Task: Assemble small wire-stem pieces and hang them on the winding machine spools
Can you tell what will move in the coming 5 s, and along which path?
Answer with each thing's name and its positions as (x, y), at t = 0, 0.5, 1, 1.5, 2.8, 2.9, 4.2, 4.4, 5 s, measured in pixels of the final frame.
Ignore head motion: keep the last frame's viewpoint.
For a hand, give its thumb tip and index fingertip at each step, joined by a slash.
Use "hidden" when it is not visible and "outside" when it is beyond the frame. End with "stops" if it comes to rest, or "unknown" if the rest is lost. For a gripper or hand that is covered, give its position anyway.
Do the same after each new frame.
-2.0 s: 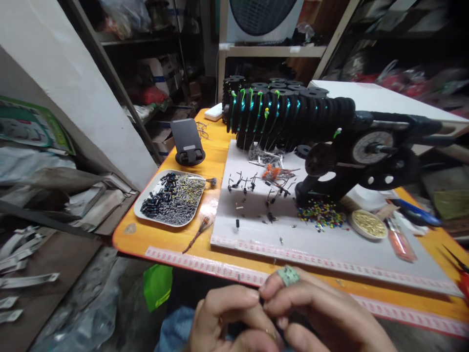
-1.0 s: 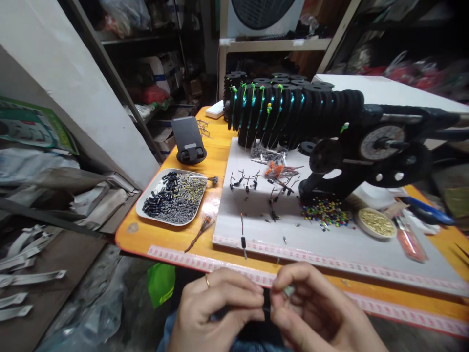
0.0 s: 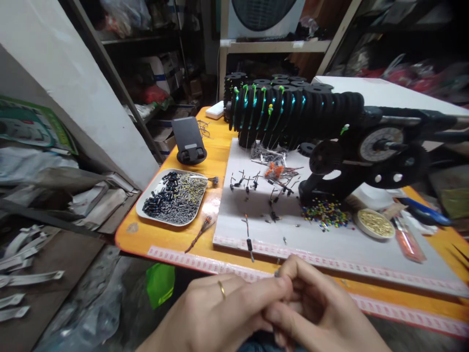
thin wire-stem piece with black sleeve: (249, 244) (247, 231) (246, 238) (253, 230) (247, 236) (245, 235) (247, 232) (249, 233) (251, 235)
left hand: (269, 331)/(293, 292) (260, 283)/(275, 250) (252, 281)/(256, 243) (259, 275)/(272, 234) (253, 273)/(269, 280) (249, 269)/(267, 277) (263, 267)/(271, 272) (261, 264)/(262, 273) (254, 263)/(255, 274)

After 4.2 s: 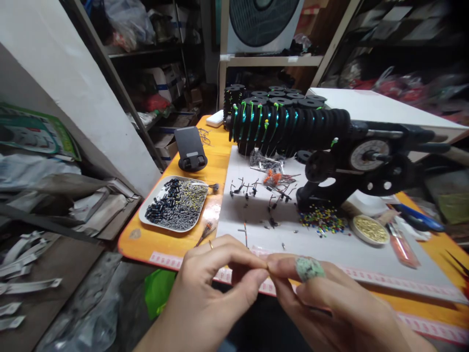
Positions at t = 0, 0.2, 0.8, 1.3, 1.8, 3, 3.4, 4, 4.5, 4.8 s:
thin wire-stem piece with black sleeve: (246, 238) (249, 239) (250, 241) (244, 241) (249, 240) (238, 247) (239, 244) (240, 246) (242, 247) (236, 243)
left hand: (262, 271)/(269, 276) (260, 269)/(260, 277) (253, 268)/(254, 278) (253, 271)/(268, 275) (257, 262)/(252, 268) (249, 280)/(262, 282) (254, 277)/(256, 289) (262, 276)/(251, 283) (257, 283)/(265, 291) (251, 279)/(260, 282)
right hand: (287, 298)/(287, 302) (286, 284)/(288, 275) (270, 281)/(262, 287) (275, 269)/(269, 279) (269, 269)/(257, 270) (273, 279)/(272, 292) (264, 277)/(259, 292) (275, 288)/(276, 291) (276, 280)/(274, 289) (274, 275)/(270, 287)

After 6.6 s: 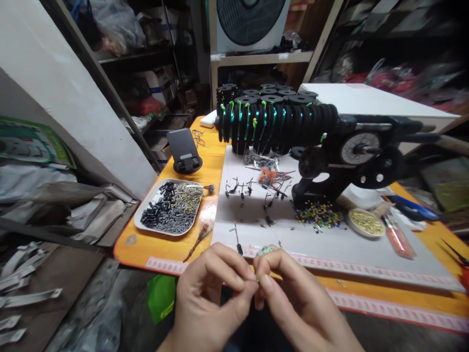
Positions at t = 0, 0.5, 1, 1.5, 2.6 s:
thin wire-stem piece with black sleeve: (240, 248) (233, 244) (230, 247) (236, 243) (230, 224)
left hand: (254, 285)/(242, 297) (242, 273)/(220, 284) (245, 272)/(223, 281) (252, 270)/(228, 269) (224, 246)/(232, 248)
right hand: (264, 272)/(260, 289) (258, 287)/(248, 272) (248, 280)/(247, 287) (255, 273)/(255, 287) (251, 252)/(248, 255)

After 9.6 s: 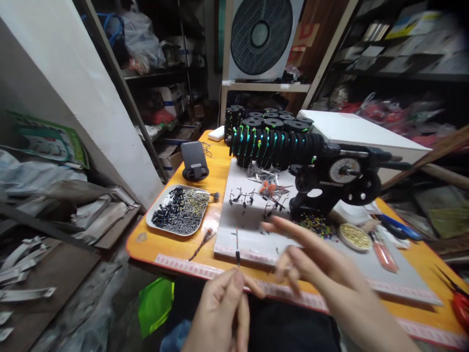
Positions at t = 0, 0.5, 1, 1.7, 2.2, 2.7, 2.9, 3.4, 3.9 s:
thin wire-stem piece with black sleeve: (237, 255) (223, 255) (239, 263) (238, 253) (238, 250) (237, 251) (239, 245) (239, 234) (230, 250)
right hand: (276, 244)/(259, 219) (225, 221)/(226, 240) (236, 226)/(227, 246) (236, 207)/(239, 219) (237, 204)/(235, 213) (236, 205)/(232, 216) (238, 206)/(235, 223) (244, 196)/(256, 222) (233, 198)/(252, 223)

